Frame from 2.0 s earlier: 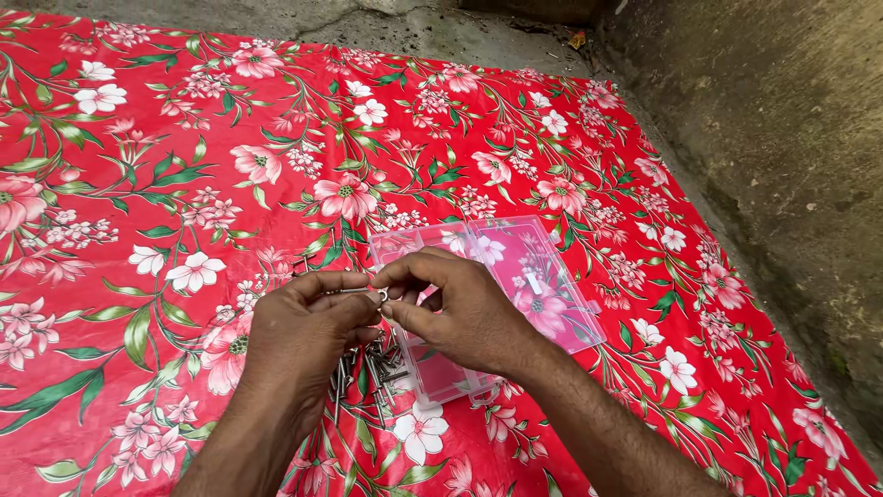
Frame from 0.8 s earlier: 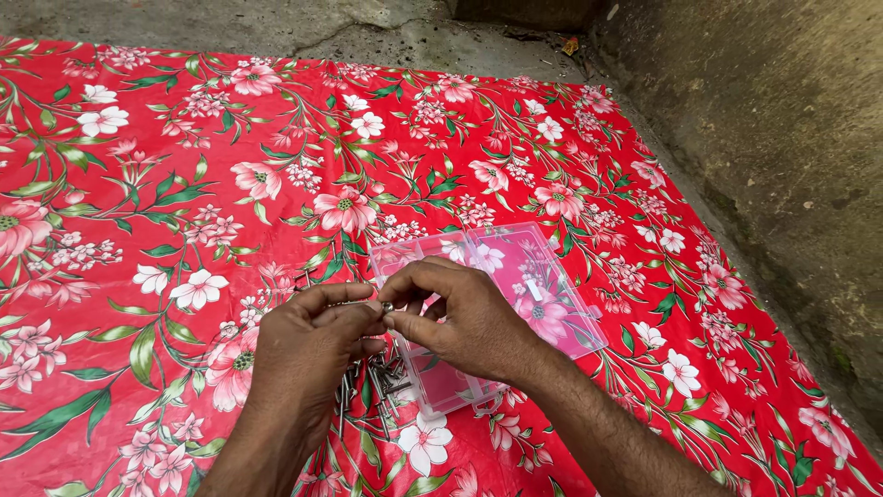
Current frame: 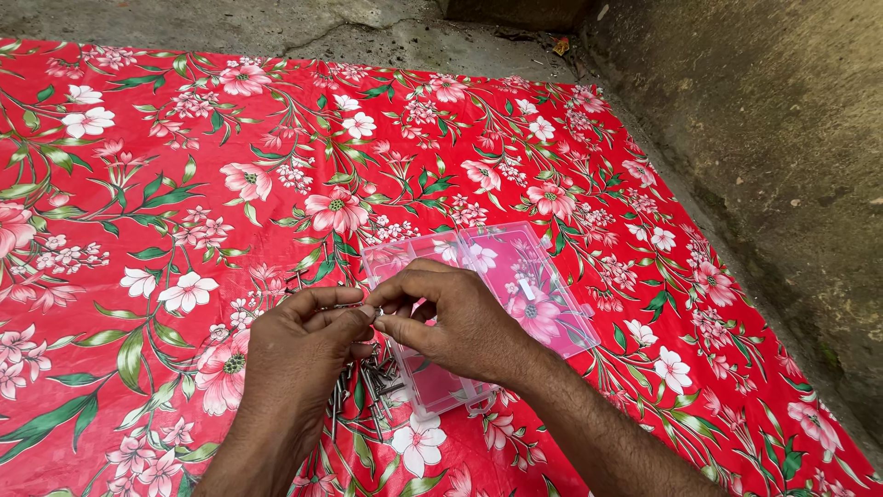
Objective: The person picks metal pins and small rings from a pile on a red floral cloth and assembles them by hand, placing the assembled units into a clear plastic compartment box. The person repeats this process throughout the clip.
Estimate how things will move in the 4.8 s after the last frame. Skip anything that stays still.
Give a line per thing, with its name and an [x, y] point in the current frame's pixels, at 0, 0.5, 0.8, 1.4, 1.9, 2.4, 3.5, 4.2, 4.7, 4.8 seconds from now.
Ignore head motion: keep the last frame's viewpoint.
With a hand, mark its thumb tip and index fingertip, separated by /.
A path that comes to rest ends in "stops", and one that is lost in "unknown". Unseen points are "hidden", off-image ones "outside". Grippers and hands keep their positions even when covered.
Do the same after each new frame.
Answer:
small metal ring: [378, 313] [451, 256] [477, 301] [476, 299] hidden hidden hidden hidden hidden hidden
left hand: [364, 309]/[359, 297] [351, 305]/[359, 303] [349, 306]/[356, 303] [348, 307]/[355, 304] [348, 309]/[355, 306] [334, 309]/[342, 304] [310, 387]/[327, 352] [315, 378]/[336, 344] [321, 369]/[337, 340] [321, 371]/[332, 353]
right hand: [379, 324]/[374, 305] [454, 266]/[453, 257] [486, 309]/[490, 300] [483, 306]/[483, 291] [479, 322]/[487, 286] [475, 318]/[486, 288] [397, 345]/[363, 331] [401, 353]/[372, 339] [391, 356]/[364, 343] [390, 361]/[369, 358]

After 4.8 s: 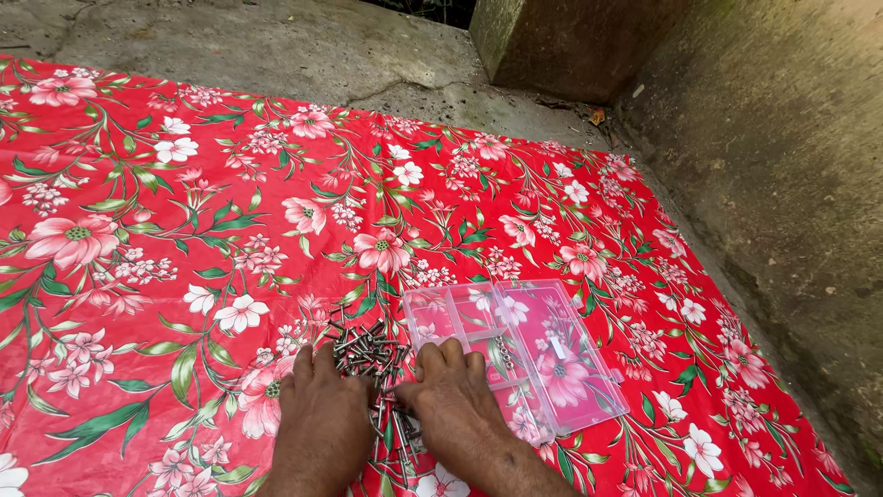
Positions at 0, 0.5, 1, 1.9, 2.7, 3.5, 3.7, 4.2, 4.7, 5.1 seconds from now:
left hand: [361, 407]/[372, 390] [360, 407]/[381, 365] [373, 396]/[383, 368] [379, 393]/[383, 361] outside/[457, 442] [443, 481]/[448, 464] [425, 467]/[426, 458] [427, 462]/[428, 427] [414, 355]/[430, 366] [414, 356]/[427, 360]
right hand: [428, 406]/[407, 401] [420, 399]/[415, 392] [402, 395]/[406, 401] [402, 394]/[406, 381] [475, 331]/[485, 328] [473, 333]/[483, 332] [471, 333]/[481, 330] [484, 331]/[493, 330] [449, 360]/[447, 350] [435, 365]/[430, 348]

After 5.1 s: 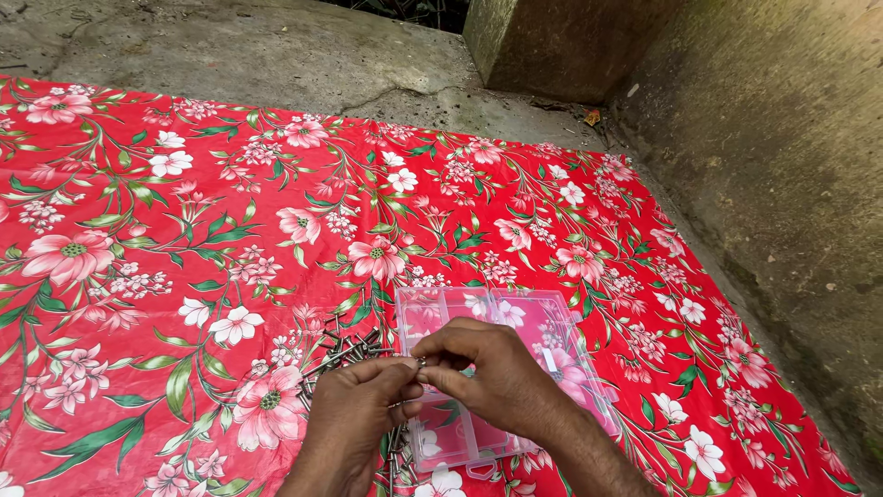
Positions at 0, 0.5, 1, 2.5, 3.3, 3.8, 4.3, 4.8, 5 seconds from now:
small metal ring: [419, 363] [416, 363] [416, 365] [421, 369] [493, 349] [491, 349] hidden hidden hidden
right hand: [427, 373]/[422, 356] [421, 377]/[421, 364] [422, 377]/[419, 361] [427, 378]/[426, 365] [500, 354]/[498, 345] [491, 360]/[490, 347] [482, 354]/[492, 318] stops

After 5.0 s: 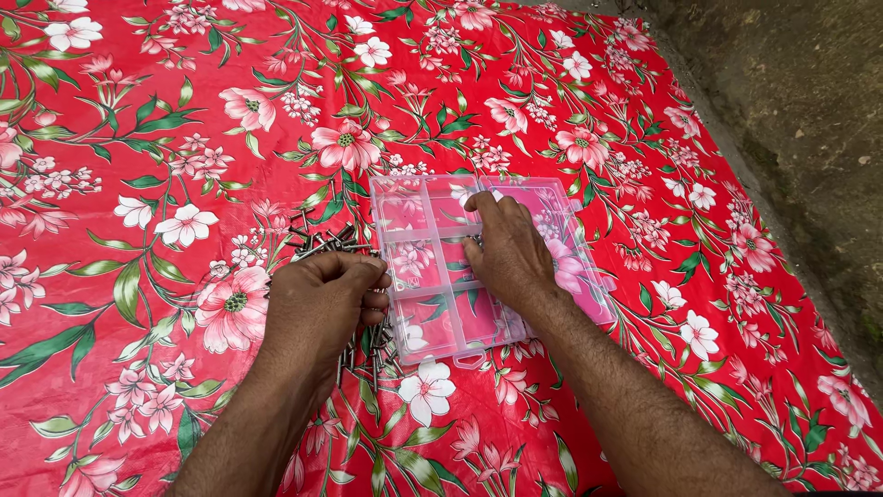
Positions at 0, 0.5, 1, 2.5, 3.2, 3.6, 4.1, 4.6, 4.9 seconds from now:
left hand: [371, 270]/[383, 273] [367, 270]/[379, 273] [332, 255]/[338, 258] [304, 323]/[323, 302] [307, 321]/[325, 276] [302, 298]/[315, 264] [323, 304]/[341, 256] [334, 297]/[322, 289] [325, 297]/[316, 282]
right hand: [467, 245]/[473, 208] [466, 246]/[471, 209] [450, 238]/[451, 216] [421, 283]/[395, 283] [418, 286]/[392, 288] [414, 288]/[390, 286] [412, 286]/[388, 275] stops

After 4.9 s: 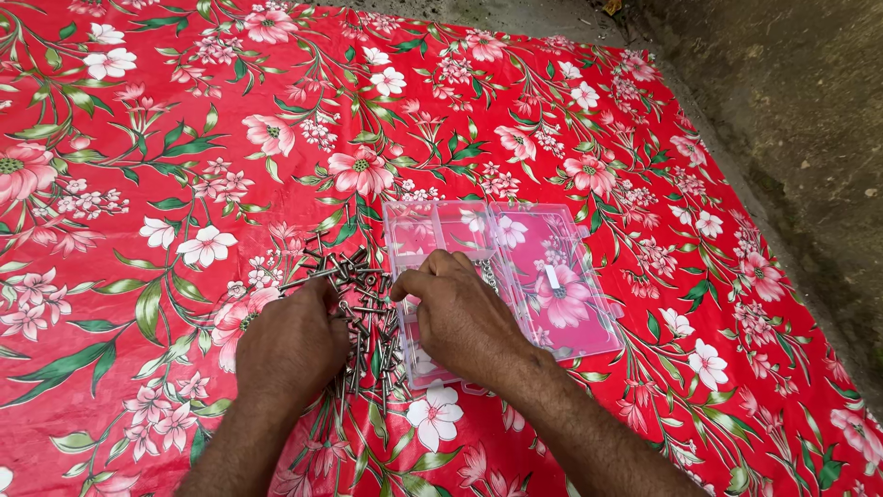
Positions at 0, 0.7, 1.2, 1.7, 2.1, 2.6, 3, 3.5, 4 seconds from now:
left hand: [337, 317]/[329, 302] [345, 309]/[344, 298] [345, 322]/[346, 316] [349, 319]/[342, 321] [357, 325]/[344, 328] [332, 339]/[348, 323] [341, 336]/[340, 326] [356, 323]/[346, 323] [365, 285]/[378, 296]
right hand: [426, 308]/[398, 297] [422, 307]/[397, 300] [415, 314]/[390, 307] [416, 314]/[393, 309] [416, 315]/[389, 311] [418, 313]/[393, 309] [414, 313]/[391, 311] [410, 312]/[389, 308] [384, 298]/[377, 276]

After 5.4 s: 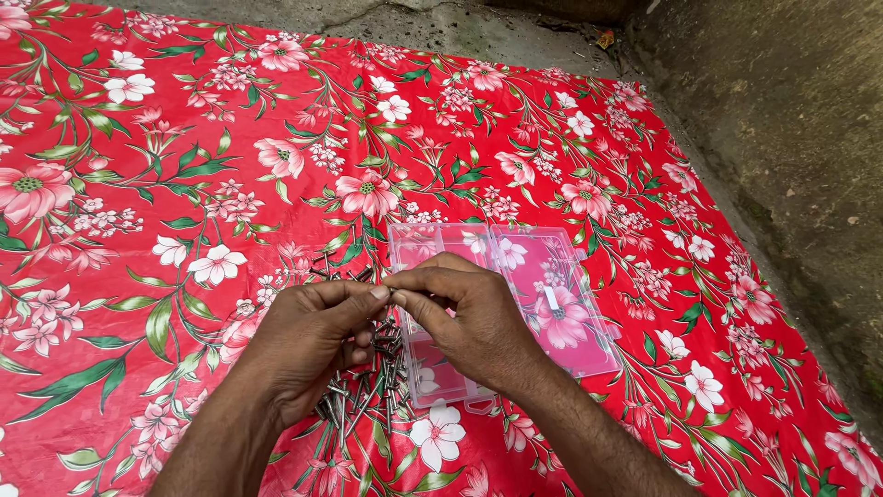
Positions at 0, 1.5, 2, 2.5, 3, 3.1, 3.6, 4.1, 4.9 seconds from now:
small metal ring: [389, 291] [396, 292] [399, 297] [398, 293] [400, 292] [401, 292] [400, 293] [463, 255] [486, 293]
right hand: [402, 300]/[389, 282] [405, 305]/[391, 284] [402, 310]/[395, 289] [403, 309]/[400, 289] [404, 308]/[396, 287] [403, 307]/[402, 289] [403, 308]/[396, 288] [465, 264]/[464, 249] [487, 300]/[488, 290]

